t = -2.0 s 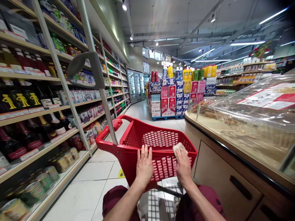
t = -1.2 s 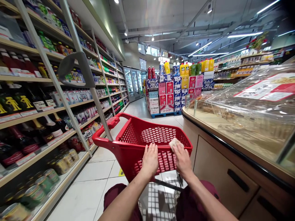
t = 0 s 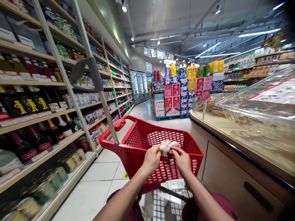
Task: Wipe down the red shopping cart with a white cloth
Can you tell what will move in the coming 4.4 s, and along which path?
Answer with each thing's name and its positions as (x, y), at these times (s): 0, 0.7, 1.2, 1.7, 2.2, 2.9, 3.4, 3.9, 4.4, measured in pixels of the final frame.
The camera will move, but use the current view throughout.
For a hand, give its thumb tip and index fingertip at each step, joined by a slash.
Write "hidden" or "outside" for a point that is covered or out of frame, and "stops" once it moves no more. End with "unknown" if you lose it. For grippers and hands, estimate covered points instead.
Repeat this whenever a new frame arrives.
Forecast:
white cloth: (167, 147) (150, 146) (149, 146) (156, 148) (157, 156) (156, 149) (187, 149) (186, 151) (192, 171)
left hand: (159, 151)/(165, 147) (145, 148)/(147, 145) (150, 156)/(150, 145) (157, 159)/(158, 145) (154, 164)/(157, 149) (153, 163)/(154, 150) (154, 163)/(155, 150) (157, 164)/(156, 149) (157, 166)/(157, 150)
right hand: (173, 148)/(173, 145) (159, 149)/(159, 146) (159, 153)/(158, 147) (154, 150)/(155, 143) (158, 155)/(156, 148) (162, 155)/(158, 147) (191, 158)/(183, 149) (188, 161)/(183, 151) (198, 177)/(191, 166)

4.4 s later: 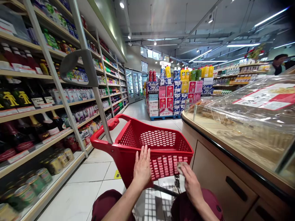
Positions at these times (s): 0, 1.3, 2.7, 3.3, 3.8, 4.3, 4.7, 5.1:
white cloth: (181, 167) (154, 159) (119, 145) (147, 163) (163, 156) (171, 163) (178, 161) (186, 159)
left hand: (148, 163)/(149, 148) (139, 176)/(141, 160) (108, 177)/(105, 160) (137, 174)/(141, 158) (153, 174)/(158, 158) (159, 173)/(165, 158) (169, 173)/(173, 157) (176, 174)/(178, 158)
right hand: (187, 172)/(180, 163) (155, 169)/(148, 162) (121, 162)/(114, 158) (151, 167)/(146, 161) (167, 165)/(161, 160) (175, 166)/(168, 161) (183, 166)/(176, 160) (191, 164)/(185, 156)

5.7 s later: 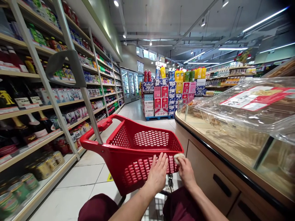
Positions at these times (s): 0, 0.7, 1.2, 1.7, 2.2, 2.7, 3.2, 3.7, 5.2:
white cloth: (178, 158) (159, 157) (144, 165) (127, 154) (101, 167) (147, 150) (157, 147) (162, 148) (164, 149)
left hand: (165, 174)/(168, 158) (148, 170)/(151, 155) (134, 172)/(136, 156) (117, 176)/(121, 160) (96, 176)/(96, 159) (116, 161)/(118, 146) (133, 163)/(134, 148) (141, 165)/(144, 150) (130, 163)/(131, 148)
right hand: (182, 166)/(177, 158) (161, 165)/(155, 159) (147, 168)/(140, 162) (131, 167)/(124, 162) (102, 164)/(94, 160) (145, 154)/(139, 147) (160, 155)/(152, 147) (167, 158)/(160, 148) (161, 158)/(153, 147)

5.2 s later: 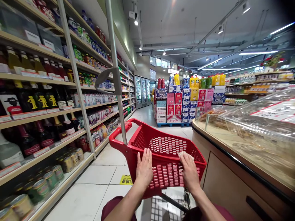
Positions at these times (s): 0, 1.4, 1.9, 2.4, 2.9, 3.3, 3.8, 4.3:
white cloth: (184, 156) (166, 153) (157, 152) (138, 149) (124, 134) (118, 138) (129, 151) (129, 168)
left hand: (150, 167)/(151, 152) (150, 167)/(151, 153) (144, 166)/(146, 151) (120, 159)/(121, 146) (116, 161)/(119, 146) (117, 162)/(120, 146) stops
right hand: (181, 166)/(173, 153) (172, 166)/(164, 153) (165, 166)/(157, 154) (142, 161)/(133, 150) (127, 143)/(117, 136) (121, 144)/(112, 140) (132, 169)/(125, 165) (132, 177)/(125, 173)

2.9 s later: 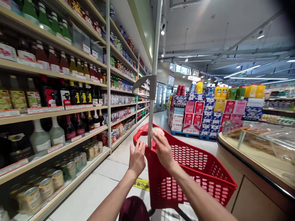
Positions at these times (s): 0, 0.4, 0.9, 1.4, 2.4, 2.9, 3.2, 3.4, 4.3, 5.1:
white cloth: (157, 133) (149, 136) (155, 150) (154, 166) (187, 167) (201, 187) (202, 180) (209, 173) (222, 193) (182, 154)
red shopping cart: (183, 168) (183, 168) (183, 168) (183, 168) (183, 168) (183, 168) (183, 168) (183, 168) (183, 168) (179, 159)
right hand: (158, 142)/(151, 134) (151, 142)/(143, 136) (157, 168)/(150, 163) (157, 176)/(150, 170) (194, 189)/(187, 177) (210, 198)/(198, 184) (211, 195)/(200, 184) (213, 189)/(206, 179) (229, 198)/(218, 186) (192, 161)/(183, 153)

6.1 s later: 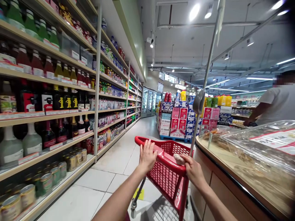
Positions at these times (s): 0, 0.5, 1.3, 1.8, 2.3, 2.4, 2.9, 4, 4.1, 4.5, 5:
white cloth: (179, 159) (189, 155) (161, 149) (153, 146) (163, 148) (177, 153) (171, 150) (166, 150) (172, 154) (166, 152) (176, 155)
red shopping cart: (168, 164) (174, 167) (171, 162) (166, 159) (166, 161) (165, 162) (163, 162) (162, 163) (161, 162) stops
left hand: (159, 154)/(158, 147) (167, 158)/(169, 151) (161, 149)/(163, 146) (155, 149)/(158, 144) (161, 152)/(166, 148) (168, 156)/(174, 152) (168, 152)/(172, 151) (165, 151)/(168, 151) (168, 154)/(171, 153) (164, 153)/(167, 152) (173, 157)/(176, 156)
right hand: (187, 162)/(180, 156) (192, 162)/(184, 154) (186, 152)/(183, 144) (182, 152)/(180, 144) (185, 156)/(182, 149) (184, 157)/(181, 149) (182, 157)/(179, 150) (180, 161)/(176, 154) (179, 162)/(176, 154) (178, 164)/(175, 154) (187, 158)/(187, 149)

